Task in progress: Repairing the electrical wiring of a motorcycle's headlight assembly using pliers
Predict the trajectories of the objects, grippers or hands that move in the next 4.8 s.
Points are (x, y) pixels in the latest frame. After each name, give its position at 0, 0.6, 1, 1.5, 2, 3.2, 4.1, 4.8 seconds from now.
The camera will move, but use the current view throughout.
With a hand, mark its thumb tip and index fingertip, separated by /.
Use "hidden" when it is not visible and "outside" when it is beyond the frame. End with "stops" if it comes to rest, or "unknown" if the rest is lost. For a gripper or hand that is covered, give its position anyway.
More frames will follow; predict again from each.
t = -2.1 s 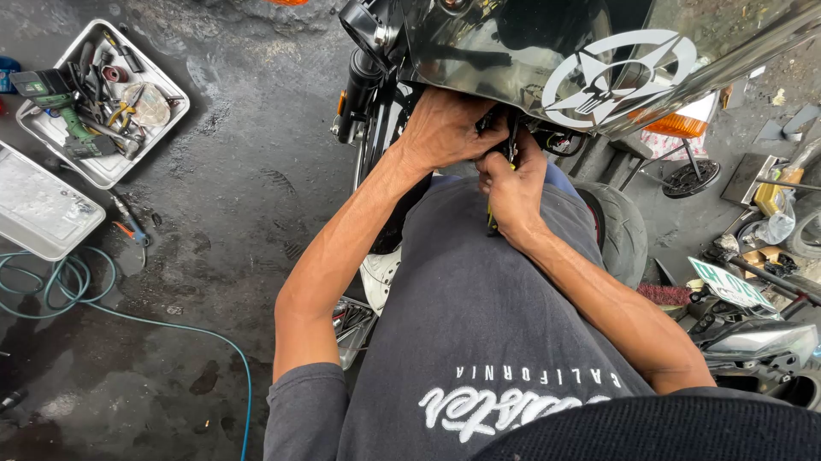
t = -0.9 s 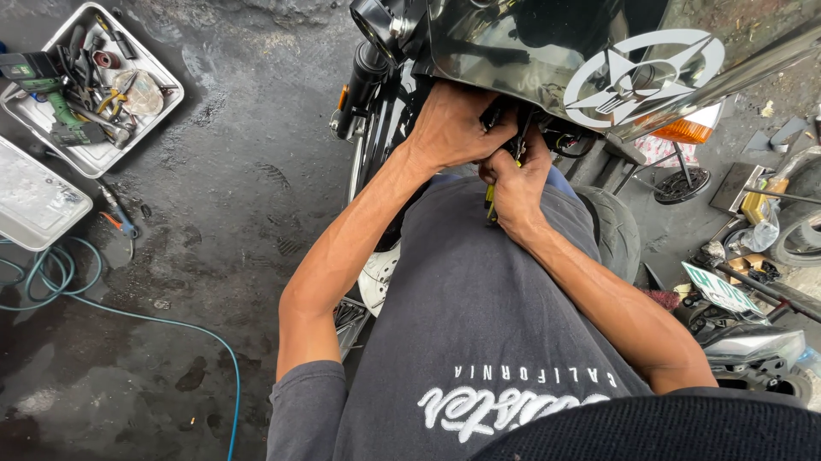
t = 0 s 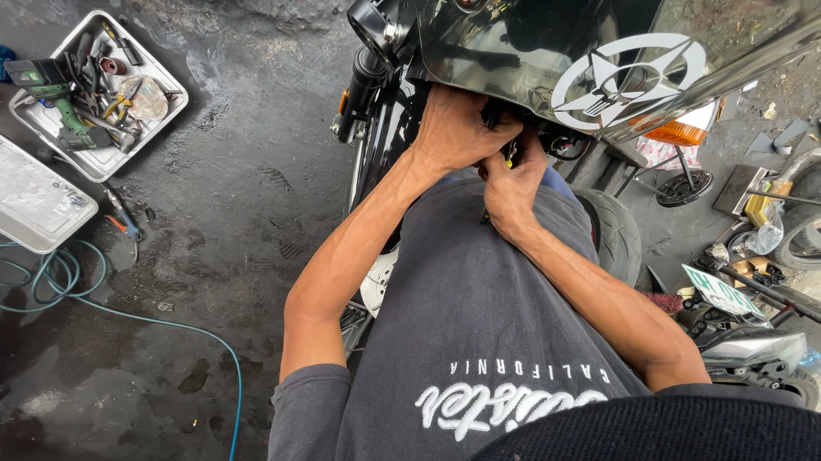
yellow-handled pliers: (508, 160) (512, 159) (508, 157) (510, 160) (512, 160) (345, 302) (413, 278) hidden
bundle of headlight wires: (498, 115) (495, 116) (494, 112) (492, 117) (493, 116) (464, 124) (453, 120) (492, 115)
left hand: (516, 112)/(500, 110) (516, 114)/(500, 110) (514, 115)/(498, 108) (508, 112)/(508, 104) (512, 114)/(507, 104) (333, 282)/(349, 293) (393, 279)/(401, 301) (477, 120)/(466, 82)
right hand: (487, 146)/(497, 144) (490, 147)/(499, 144) (485, 146)/(493, 137) (492, 150)/(501, 144) (491, 150)/(500, 140) (377, 272)/(361, 250) (527, 112)/(521, 108) (527, 114)/(530, 113)

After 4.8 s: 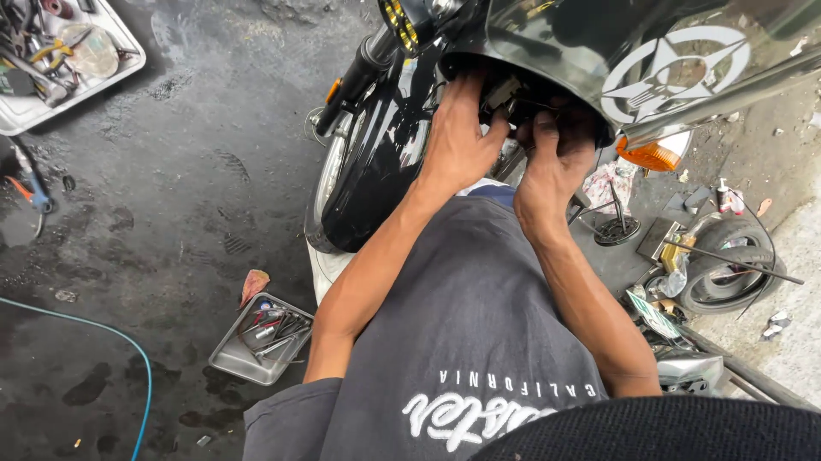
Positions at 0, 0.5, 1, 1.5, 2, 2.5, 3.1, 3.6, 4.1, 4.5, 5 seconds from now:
bundle of headlight wires: (517, 105) (516, 105) (521, 115) (530, 122) (527, 135) (539, 128) (532, 129) (522, 132) (524, 132) (495, 122) (495, 122)
left hand: (496, 112)/(490, 75) (498, 87)/(498, 93) (510, 91)/(522, 76) (513, 78)/(508, 81) (493, 100)/(493, 98) (545, 92)/(548, 88) (536, 97)/(544, 89) (509, 113)/(516, 109) (500, 129)/(509, 125) (467, 150)/(465, 127) (335, 314)/(330, 304)
right hand: (544, 113)/(546, 112) (532, 97)/(540, 93) (527, 127)/(542, 110) (530, 105)/(532, 113) (545, 114)/(545, 110) (537, 120)/(534, 121) (533, 128)/(536, 116) (530, 162)/(539, 150) (522, 154)/(525, 156) (515, 154)/(517, 156) (501, 186)/(522, 183)

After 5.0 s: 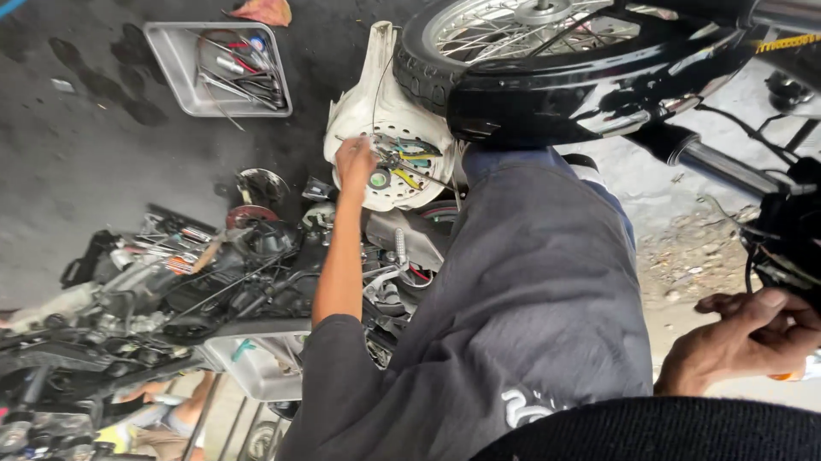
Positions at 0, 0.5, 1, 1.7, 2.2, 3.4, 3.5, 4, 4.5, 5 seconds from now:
yellow-handled pliers: (403, 168) (414, 163) (546, 178) (776, 369) (816, 332) (779, 293) (779, 296) outside outside outside
left hand: (380, 153)/(382, 139) (412, 155)/(415, 167) (531, 213)/(525, 206) outside outside outside outside outside outside outside
right hand: (780, 295)/(768, 299) (704, 277)/(702, 281) (688, 306)/(746, 254) (770, 370)/outside outside/(811, 298) (812, 276)/(799, 264) (809, 276)/(798, 267) outside outside outside

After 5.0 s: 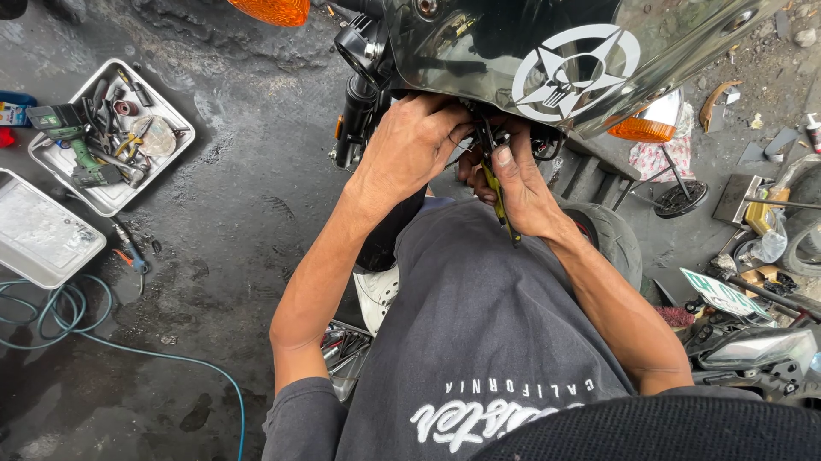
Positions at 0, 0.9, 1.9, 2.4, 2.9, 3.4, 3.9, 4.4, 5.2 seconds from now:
yellow-handled pliers: (494, 179) (490, 178) (492, 181) (490, 178) (494, 160) (489, 154) (493, 177) (489, 180) (485, 175)
bundle of headlight wires: (475, 124) (472, 126) (475, 126) (474, 128) (467, 128) (464, 123) (455, 119) (464, 128) (452, 121)
left hand: (466, 123)/(466, 125) (466, 126)/(466, 125) (461, 124)/(453, 129) (465, 125)/(452, 132) (471, 123)/(479, 121) (469, 116)/(462, 122) (463, 127)/(449, 125) (457, 127)/(463, 120) (447, 125)/(456, 118)
right hand: (499, 144)/(480, 119) (484, 151)/(479, 126) (485, 152)/(483, 125) (482, 153)/(487, 125) (483, 147)/(495, 114) (481, 132)/(495, 117) (493, 144)/(503, 135) (485, 156)/(471, 129) (481, 154)/(470, 144)

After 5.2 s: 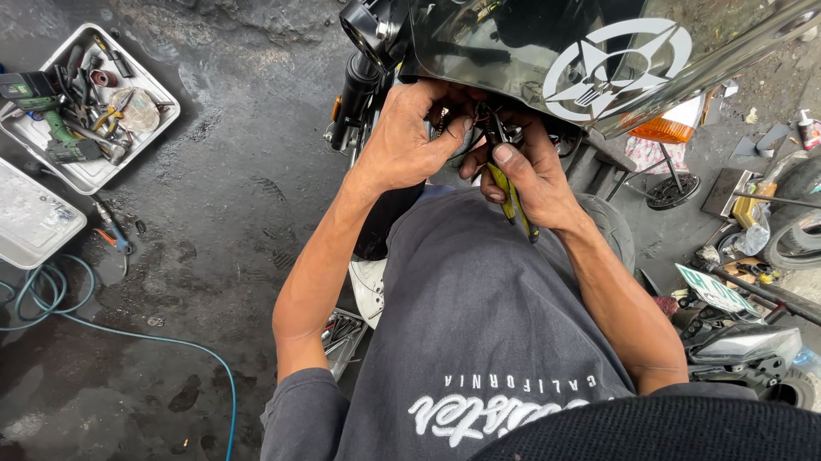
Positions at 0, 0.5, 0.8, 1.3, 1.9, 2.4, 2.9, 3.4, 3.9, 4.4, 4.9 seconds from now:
yellow-handled pliers: (502, 170) (503, 172) (502, 173) (499, 173) (497, 144) (512, 143) (518, 146) (512, 190) (506, 195) (397, 265) (364, 304)
bundle of headlight wires: (470, 111) (470, 111) (472, 110) (469, 111) (472, 117) (479, 111) (474, 105) (474, 116) (488, 122) (477, 120) hidden
left hand: (465, 116)/(475, 108) (464, 116)/(471, 117) (464, 117)/(473, 115) (459, 122)/(460, 130) (475, 121)/(479, 111) (493, 113)/(479, 95) (490, 109)/(468, 86) (473, 123)/(472, 107) (475, 115)/(491, 113) (343, 275)/(324, 236) (371, 314)/(349, 291)
right hand: (500, 148)/(486, 136) (499, 151)/(488, 138) (497, 152)/(487, 139) (494, 153)/(484, 127) (490, 147)/(496, 119) (499, 125)/(507, 109) (501, 128)/(509, 115) (499, 198)/(502, 167) (487, 200)/(473, 163) (344, 270)/(321, 229) (348, 293)/(326, 279)

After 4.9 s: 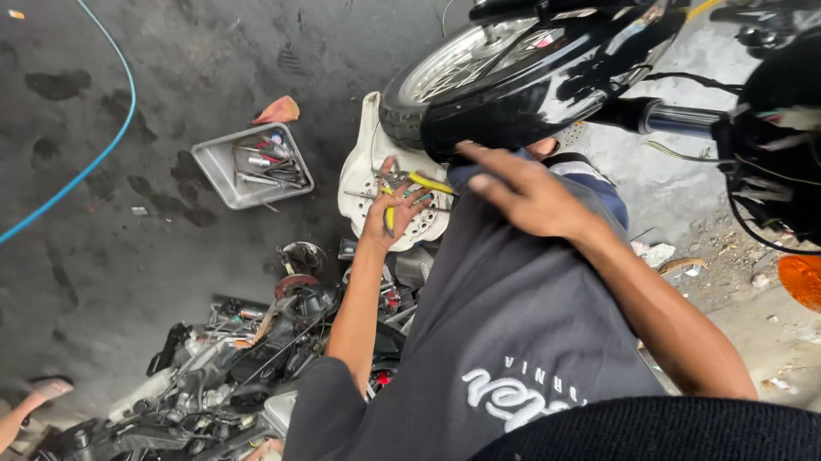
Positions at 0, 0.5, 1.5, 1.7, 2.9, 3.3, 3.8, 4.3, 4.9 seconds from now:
bundle of headlight wires: hidden hidden (791, 177) (791, 172) (790, 185) (788, 186) (777, 181) (771, 176) (782, 179)
left hand: (403, 205)/(399, 167) (421, 172)/(375, 182) outside (817, 158)/outside (804, 164)/outside (784, 156)/(820, 179) (784, 158)/(813, 177) (786, 155)/(810, 173) (796, 158)/(811, 173)
right hand: (477, 184)/(461, 149) (606, 185)/(610, 153) (803, 194)/(790, 202) (811, 194)/(805, 198) (814, 199)/(778, 218) (814, 207)/(800, 219) (800, 198)/(771, 213) (786, 188)/(783, 195) outside/(768, 208)

